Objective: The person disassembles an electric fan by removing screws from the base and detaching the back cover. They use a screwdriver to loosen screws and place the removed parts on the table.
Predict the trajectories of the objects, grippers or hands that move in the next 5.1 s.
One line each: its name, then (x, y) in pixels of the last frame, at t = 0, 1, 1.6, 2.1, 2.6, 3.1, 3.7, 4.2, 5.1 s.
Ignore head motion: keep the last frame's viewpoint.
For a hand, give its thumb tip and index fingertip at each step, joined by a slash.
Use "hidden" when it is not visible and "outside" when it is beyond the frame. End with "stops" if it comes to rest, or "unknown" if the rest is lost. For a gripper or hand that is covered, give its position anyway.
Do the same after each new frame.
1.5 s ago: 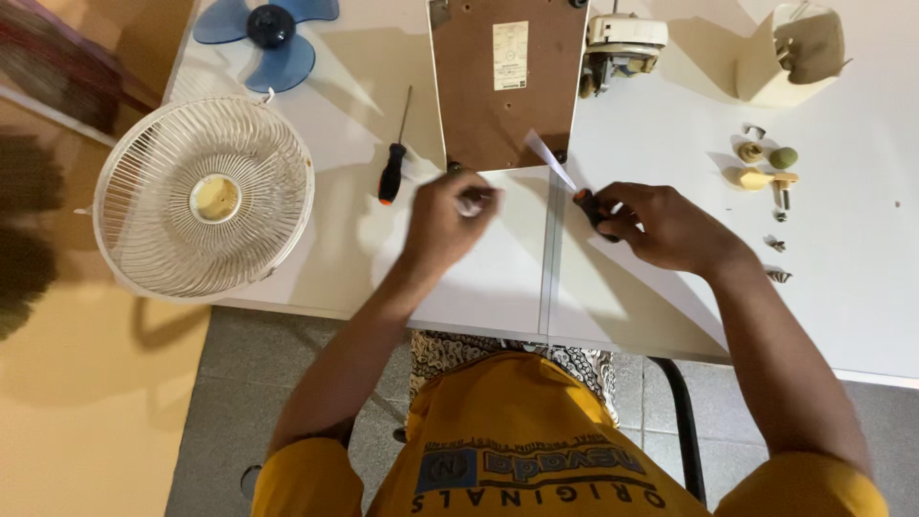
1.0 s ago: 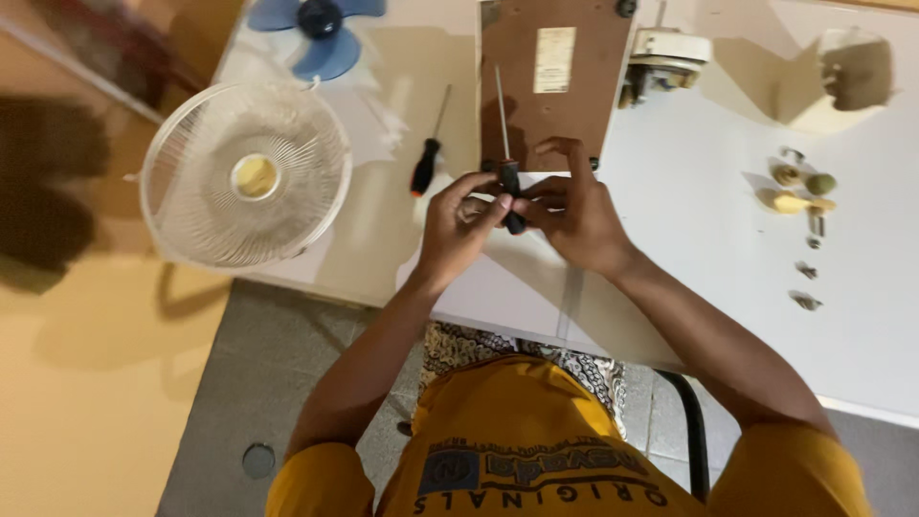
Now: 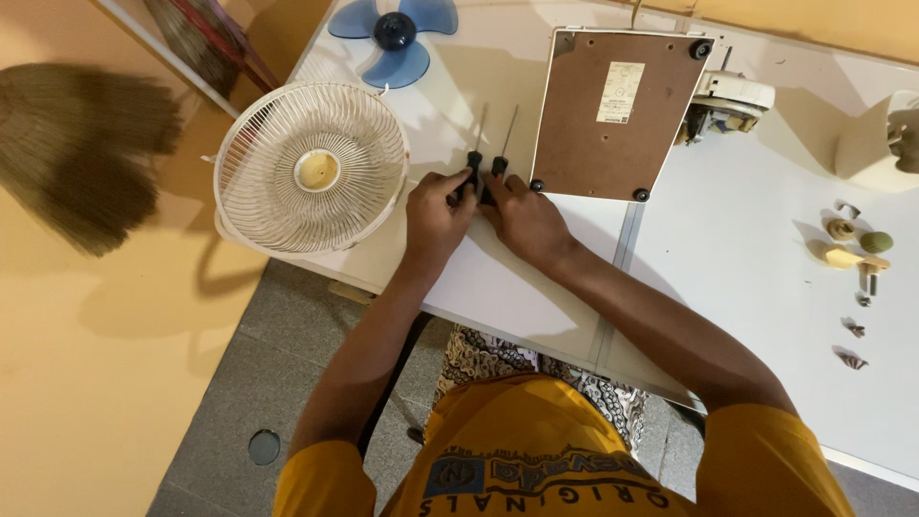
black and orange Phillips screwdriver: (500, 164) (460, 163) stops
black and orange flathead screwdriver: (474, 158) (637, 141) (739, 159) (742, 162) (739, 170) (732, 179) (681, 189) (719, 155) (733, 139)
left hand: (471, 187)/(468, 167) (582, 185)/(583, 148) (580, 96)/(563, 43) (579, 90)/(564, 36) (583, 90)/(566, 37) (581, 88)/(566, 35) (574, 86)/(561, 32) stops
right hand: (482, 208)/(486, 167) (648, 163)/(640, 141) (741, 172)/(742, 160) (747, 174)/(749, 165) (743, 180)/(743, 171) (738, 181)/(744, 180) (681, 202)/(693, 222) (730, 161)/(721, 159) (744, 141)/(738, 137)

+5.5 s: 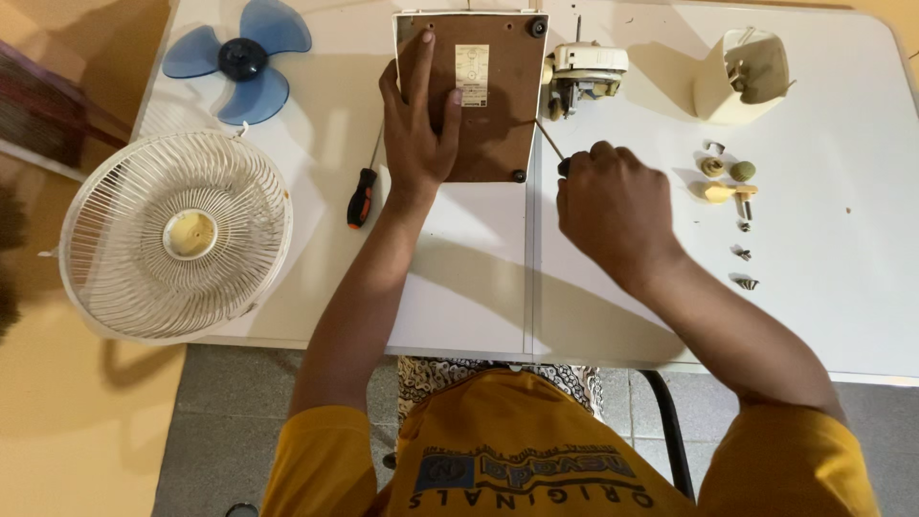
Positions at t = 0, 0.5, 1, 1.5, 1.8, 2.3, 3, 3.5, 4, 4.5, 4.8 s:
black and orange flathead screwdriver: (566, 165) (600, 111) (641, 124) (589, 124) (523, 76) (477, 46) (411, 1) outside (413, 5) outside (526, 234)
brown base cover plate: (470, 99) (470, 99) (470, 99) (510, 113) (506, 117) (509, 128) (497, 131) (495, 137) (492, 138) (492, 130) (497, 119)
white fan base housing with motor: (471, 95) (471, 95) (471, 95) (506, 109) (501, 113) (506, 124) (492, 128) (489, 132) (487, 133) (486, 125) (491, 116)
left hand: (458, 90)/(429, 38) (461, 94)/(431, 43) (461, 94)/(430, 42) (477, 132)/(415, 80) (478, 134)/(417, 78) (468, 139)/(422, 72) (454, 143)/(401, 88) (454, 149)/(407, 88) (454, 146)/(411, 94) (452, 138)/(411, 88) (459, 132)/(419, 79)
right hand: (571, 183)/(587, 190) (613, 109)/(605, 114) (647, 127)/(641, 130) (602, 133)/(593, 112) (547, 104)/(529, 61) unknown

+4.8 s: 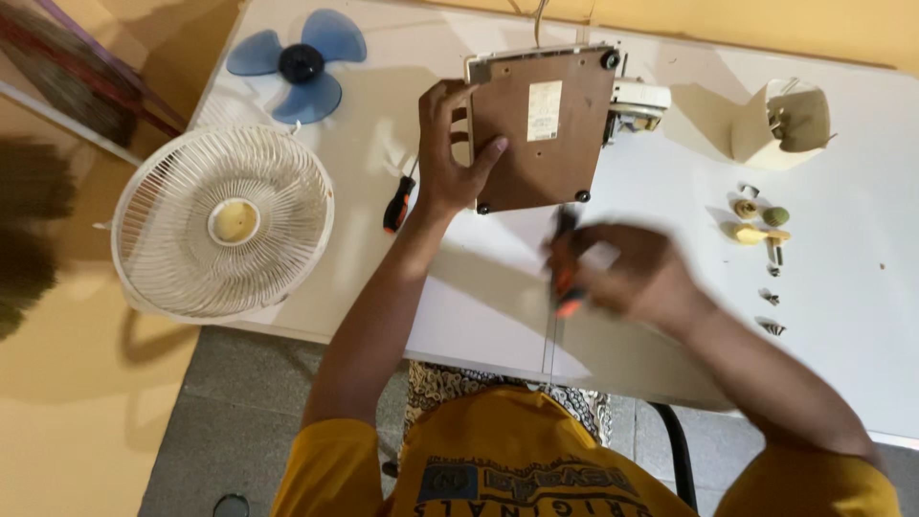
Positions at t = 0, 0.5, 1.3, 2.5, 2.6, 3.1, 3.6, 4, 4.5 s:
black and orange flathead screwdriver: (564, 237) (472, 265) (459, 252) (445, 181) (441, 174) (453, 209) (472, 266) (464, 245) hidden
brown base cover plate: (540, 132) (549, 129) (553, 133) (547, 123) (545, 119) (527, 128) (498, 113) (407, 114) (364, 137)
left hand: (504, 140)/(473, 88) (501, 123)/(482, 84) (508, 128)/(489, 90) (500, 114)/(476, 82) (498, 114)/(472, 83) (488, 91)/(473, 76) (430, 72)/(422, 62) (324, 64)/(322, 55) (274, 100)/(274, 96)
right hand: (573, 261)/(565, 235) (477, 291)/(462, 284) (454, 277)/(440, 266) (404, 218)/(413, 207) (403, 209)/(416, 202) (401, 210)/(407, 194) (440, 306)/(428, 303) (462, 264)/(440, 252) (436, 214)/(430, 199)

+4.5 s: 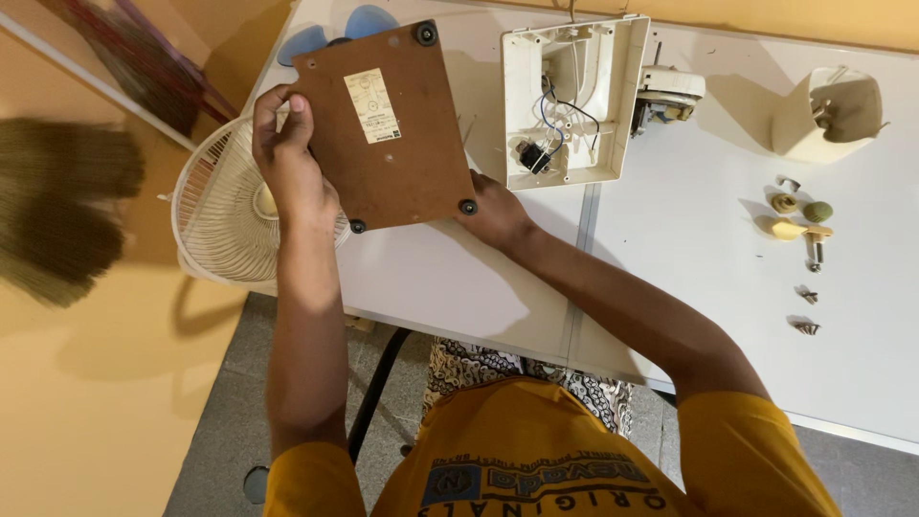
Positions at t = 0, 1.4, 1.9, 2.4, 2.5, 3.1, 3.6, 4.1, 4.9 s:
black and orange Phillips screwdriver: (435, 182) (435, 182) (435, 182) (435, 182) (435, 182) (435, 182) (435, 182) (410, 178) (401, 174)
brown base cover plate: (383, 132) (606, 245) (596, 287) (587, 285) (580, 291) stops
white fan base housing with motor: (572, 103) (572, 103) (572, 103) (572, 103) (572, 103) (556, 91) (564, 79) (566, 90) (566, 90)
left hand: (298, 96)/(298, 92) (562, 215)/(559, 184) (559, 269)/(551, 219) (531, 229)/(511, 169) (526, 217)/(510, 139) (506, 174)/(502, 106) (504, 166)/(511, 111) (416, 185)/(409, 163) (397, 204)/(394, 187)
right hand: (456, 208)/(450, 192) (666, 272)/(665, 258) (652, 313)/(661, 268) (642, 282)/(650, 253) (643, 260)/(651, 225) (631, 164)/(639, 105) (648, 137)/(652, 107) (505, 148)/(499, 143) (430, 211)/(412, 189)

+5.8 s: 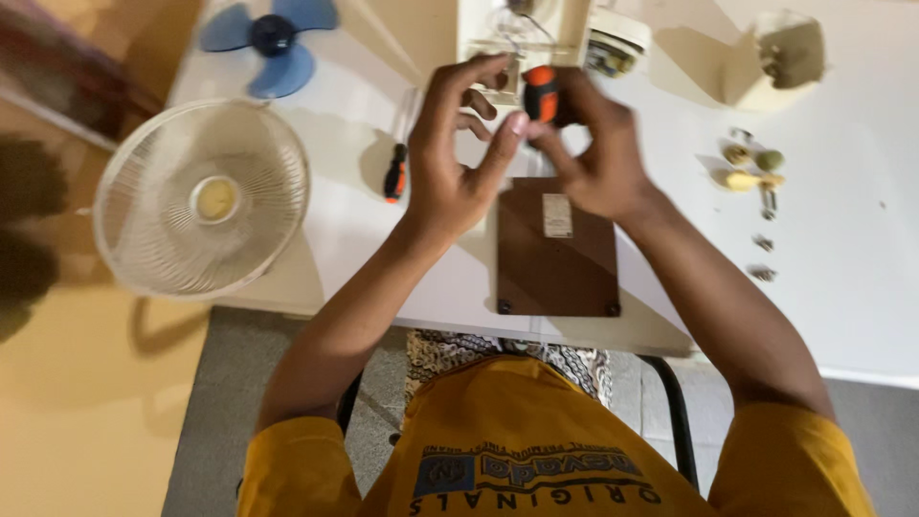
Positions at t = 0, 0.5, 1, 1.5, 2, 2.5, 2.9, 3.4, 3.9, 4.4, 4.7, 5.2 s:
black and orange Phillips screwdriver: (538, 101) (678, 118) (664, 132) (691, 147) (704, 159) (678, 193) stops
brown base cover plate: (557, 247) (555, 239) (557, 210) (558, 212) (590, 191) (600, 174) stops
left hand: (523, 128)/(503, 75) (539, 262)/(566, 195) (546, 231)/(534, 166) (511, 312)/(581, 232) (555, 267)/(572, 231) (586, 257)/(610, 215) (591, 262)/(603, 242) stops
right hand: (528, 127)/(543, 83) (670, 102)/(712, 56) (650, 118)/(692, 77) (681, 134)/(720, 97) (693, 145)/(731, 105) (655, 194)/(701, 152) (656, 199)/(705, 160) (649, 200)/(702, 161) (654, 191)/(690, 169) (698, 193)/(680, 179) (694, 189)/(692, 178) (677, 191)/(702, 172)

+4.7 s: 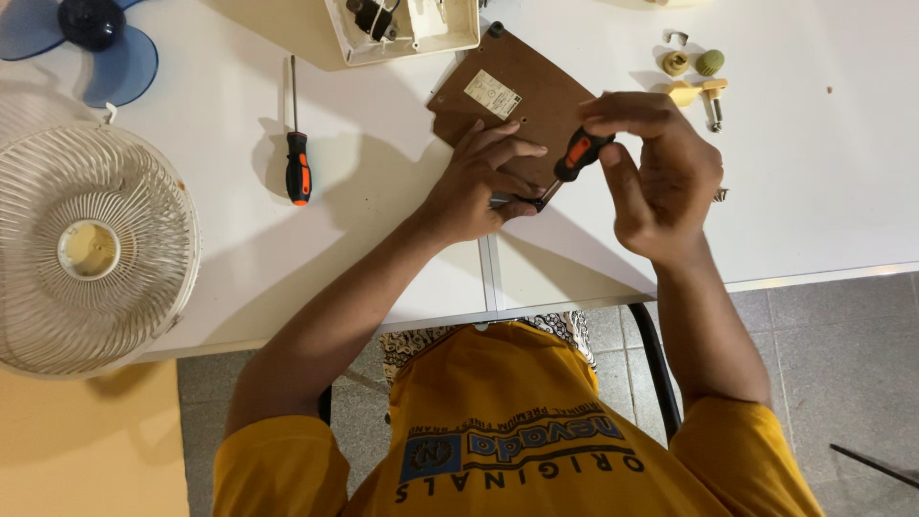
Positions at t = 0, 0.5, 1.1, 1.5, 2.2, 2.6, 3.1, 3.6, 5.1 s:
black and orange Phillips screwdriver: (570, 165) (577, 160) (577, 158) (579, 157) (577, 159) (579, 159) (590, 156) (579, 154) (460, 123)
left hand: (534, 220)/(535, 202) (534, 220)/(534, 203) (534, 219)/(534, 202) (533, 218)/(534, 201) (534, 218)/(535, 201) (536, 218)/(536, 200) (535, 217)/(537, 201) (536, 217)/(536, 201) (461, 148)/(478, 158)
right hand: (604, 145)/(604, 128) (590, 145)/(615, 118) (612, 135)/(613, 111) (607, 142)/(615, 116) (593, 152)/(599, 120) (592, 145)/(599, 119) (572, 157)/(604, 109) (596, 143)/(599, 112) (484, 226)/(467, 215)

